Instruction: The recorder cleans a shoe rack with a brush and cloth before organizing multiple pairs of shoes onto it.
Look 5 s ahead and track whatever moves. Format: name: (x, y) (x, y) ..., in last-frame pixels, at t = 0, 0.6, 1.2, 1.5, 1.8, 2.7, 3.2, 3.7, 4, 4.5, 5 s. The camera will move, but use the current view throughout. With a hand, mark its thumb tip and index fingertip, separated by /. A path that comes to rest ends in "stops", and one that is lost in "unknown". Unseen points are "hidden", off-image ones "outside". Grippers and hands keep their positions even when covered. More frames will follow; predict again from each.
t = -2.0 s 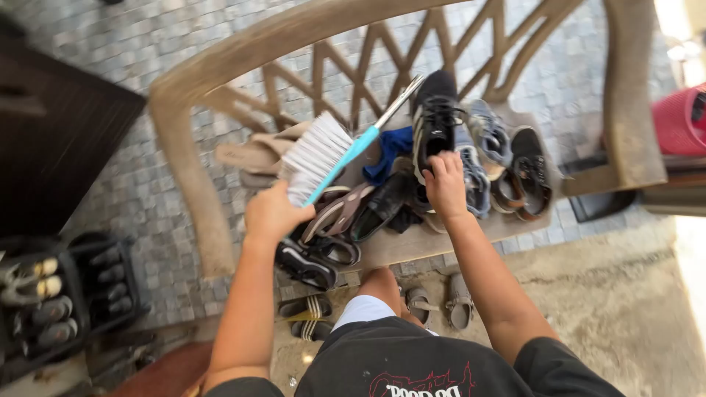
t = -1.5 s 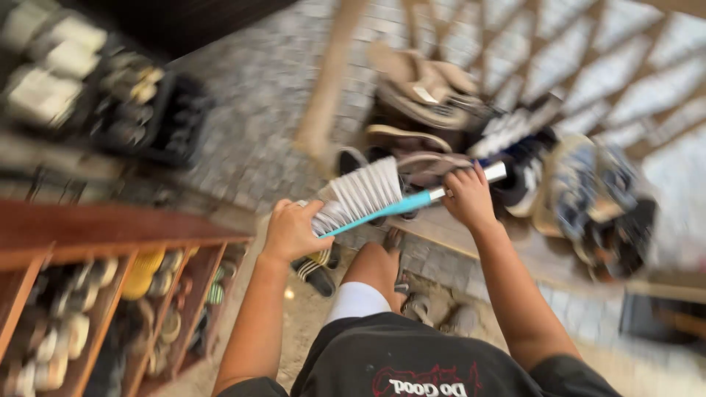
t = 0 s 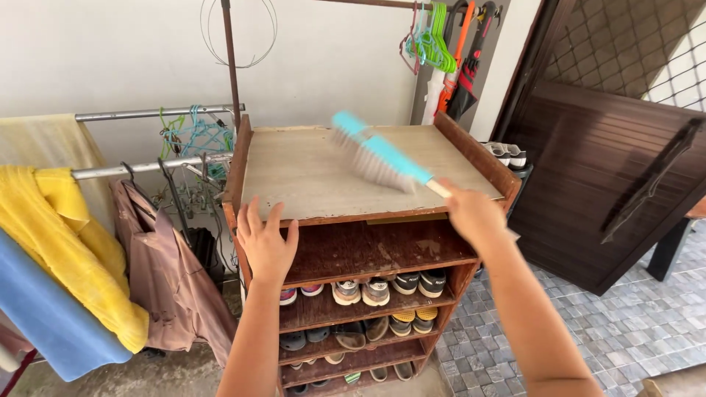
turquoise hand brush with white bristles: (392, 161) (367, 138) (331, 168) (358, 141) (349, 193) (431, 171) (451, 141) (318, 140) (324, 161) (315, 100) (288, 155)
left hand: (293, 222)/(281, 206) (278, 217)/(247, 190) (267, 227)/(246, 189) (263, 228)/(242, 190) (256, 232)/(235, 191) (260, 234)/(240, 196) (263, 231)/(245, 193) (259, 227)/(244, 191) (256, 233)/(244, 193) (253, 271)/(227, 238) (270, 297)/(246, 261)
right hand: (451, 200)/(441, 179) (402, 162)/(394, 152) (412, 179)/(396, 167) (440, 164)/(429, 147) (432, 200)/(415, 185) (520, 221)/(509, 198) (482, 168)/(479, 160) (356, 162)/(347, 154) (392, 176)/(376, 165) (373, 131)/(364, 117) (368, 157)/(352, 150)

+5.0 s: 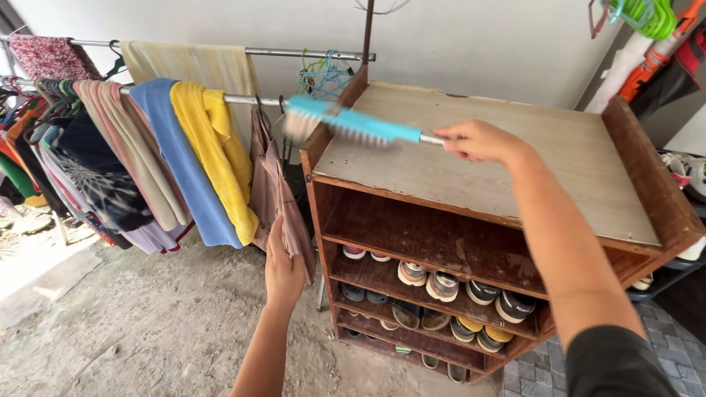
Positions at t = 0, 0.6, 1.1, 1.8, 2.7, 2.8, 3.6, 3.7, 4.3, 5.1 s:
turquoise hand brush with white bristles: (360, 124) (413, 103) (408, 160) (440, 147) (588, 127) (578, 134) (505, 122) (564, 130) (478, 168) (463, 313)
left hand: (293, 256)/(279, 217) (298, 258)/(283, 220) (308, 244)/(293, 210) (329, 242)/(314, 201) (371, 226)/(365, 185) (373, 225)/(367, 185) (376, 227)/(368, 181) (377, 227)/(369, 182) (369, 228)/(343, 188) (431, 352)/(446, 332)
right hand: (449, 146)/(435, 132) (460, 131)/(452, 117) (523, 175)/(504, 161) (550, 218)/(538, 193) (618, 191)/(623, 163) (617, 194)/(616, 170) (566, 221)/(563, 188) (603, 231)/(605, 194) (553, 275)/(553, 241) outside

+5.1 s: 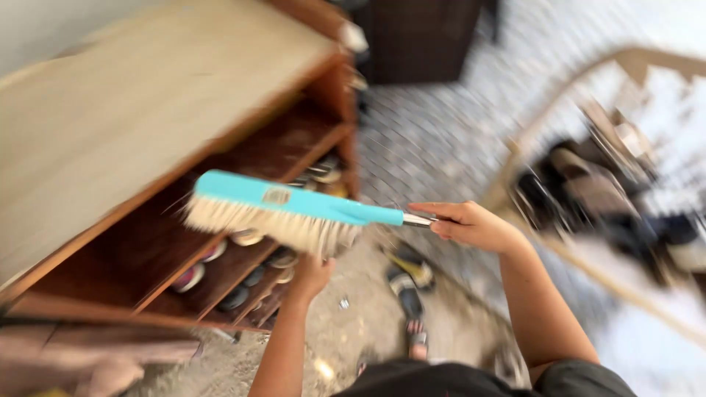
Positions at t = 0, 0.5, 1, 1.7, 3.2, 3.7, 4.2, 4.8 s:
turquoise hand brush with white bristles: (309, 212) (533, 225) (586, 193) (532, 158) (567, 167) (567, 167) (567, 167) hidden
blue cleaning cloth: hidden (640, 182) (640, 182) (640, 182) (614, 199) (529, 203) (358, 233) (116, 79)
left hand: (330, 259)/(322, 237) (419, 260)/(422, 240) (532, 246)/(536, 232) (543, 203)/(551, 193) (585, 212)/(599, 190) (532, 207)/(524, 191) (330, 271)/(307, 249) (120, 154)/(61, 142)
right hand: (435, 230)/(412, 209) (553, 308)/(556, 294) (615, 260)/(617, 245) (590, 188)/(598, 188) (650, 194)/(640, 194) (540, 195)/(509, 199) (365, 221)/(354, 216) (113, 140)/(100, 119)

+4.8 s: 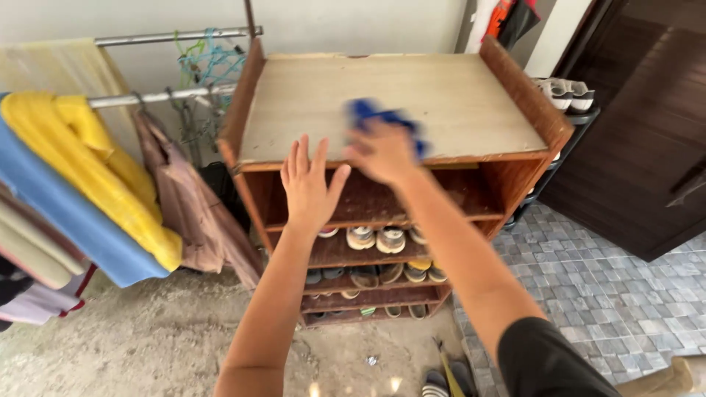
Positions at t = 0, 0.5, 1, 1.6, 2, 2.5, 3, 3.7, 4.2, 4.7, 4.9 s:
blue cleaning cloth: (386, 124) (501, 113) (467, 77) (388, 82) (293, 96) (288, 65) (311, 120) (476, 96) (450, 62) (342, 71) (296, 66)
left hand: (347, 169)/(324, 140) (358, 122)/(340, 105) (355, 121)/(346, 101) (347, 114)/(339, 97) (315, 112)/(309, 93) (258, 118)/(241, 98) (292, 96)/(282, 80) (352, 133)/(344, 110) (352, 132)/(343, 113) (352, 131)/(341, 124) (351, 129)/(340, 123)
right hand: (347, 153)/(349, 133) (483, 134)/(485, 118) (449, 88)/(460, 68) (382, 104)/(376, 81) (307, 132)/(286, 118) (272, 89)/(272, 73) (306, 167)/(291, 150) (452, 108)/(466, 90) (431, 70)/(447, 57) (319, 92)/(329, 73) (273, 89)/(277, 71)

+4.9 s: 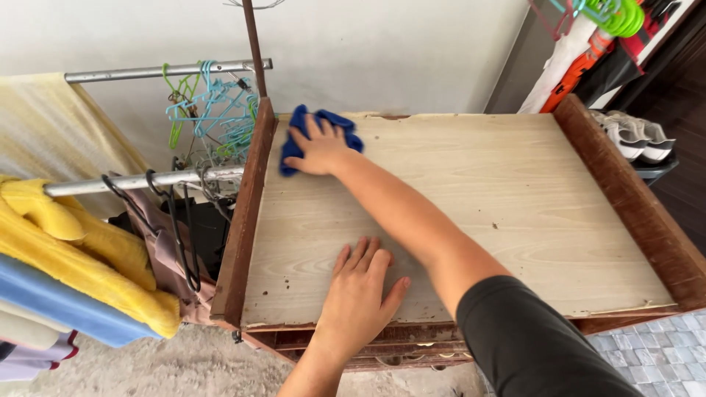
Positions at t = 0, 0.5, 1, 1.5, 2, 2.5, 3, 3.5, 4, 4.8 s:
blue cleaning cloth: (317, 138) (452, 136) (484, 177) (288, 251) (592, 250) (588, 232) (543, 118) (424, 158) (273, 126) (244, 251)
left hand: (403, 280)/(385, 263) (398, 281)/(382, 268) (383, 285)/(370, 268) (323, 354)/(317, 339) (423, 342)/(409, 314) (432, 330)/(419, 292) (432, 281)/(420, 243) (431, 289)/(418, 254) (238, 360)/(167, 341) (234, 332)/(212, 322)
right hand: (285, 163)/(290, 129) (427, 159)/(427, 130) (450, 204)/(458, 163) (264, 306)/(249, 257) (563, 276)/(556, 252) (538, 247)/(561, 206) (510, 134)/(531, 108) (409, 190)/(400, 152) (261, 126)/(254, 109) (235, 248)/(230, 235)

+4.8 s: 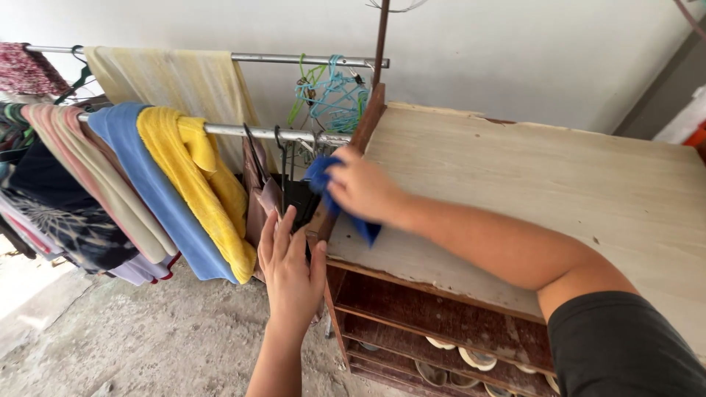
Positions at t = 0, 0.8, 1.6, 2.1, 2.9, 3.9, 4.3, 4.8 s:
blue cleaning cloth: (336, 193) (393, 116) (660, 292) outside (638, 155) (375, 191) (446, 144) (653, 189)
left hand: (318, 245)/(304, 231) (317, 243)/(306, 226) (459, 320)/(453, 284) (545, 329)/(533, 289) (544, 335)/(529, 285) (358, 233)/(358, 211) (353, 234)/(354, 209) (363, 231)/(364, 208)
right hand: (331, 187)/(329, 177) (383, 143)/(385, 133) (649, 314)/(641, 287) outside (629, 161)/(630, 151) (345, 241)/(336, 202) (419, 155)/(426, 136) (613, 189)/(630, 170)

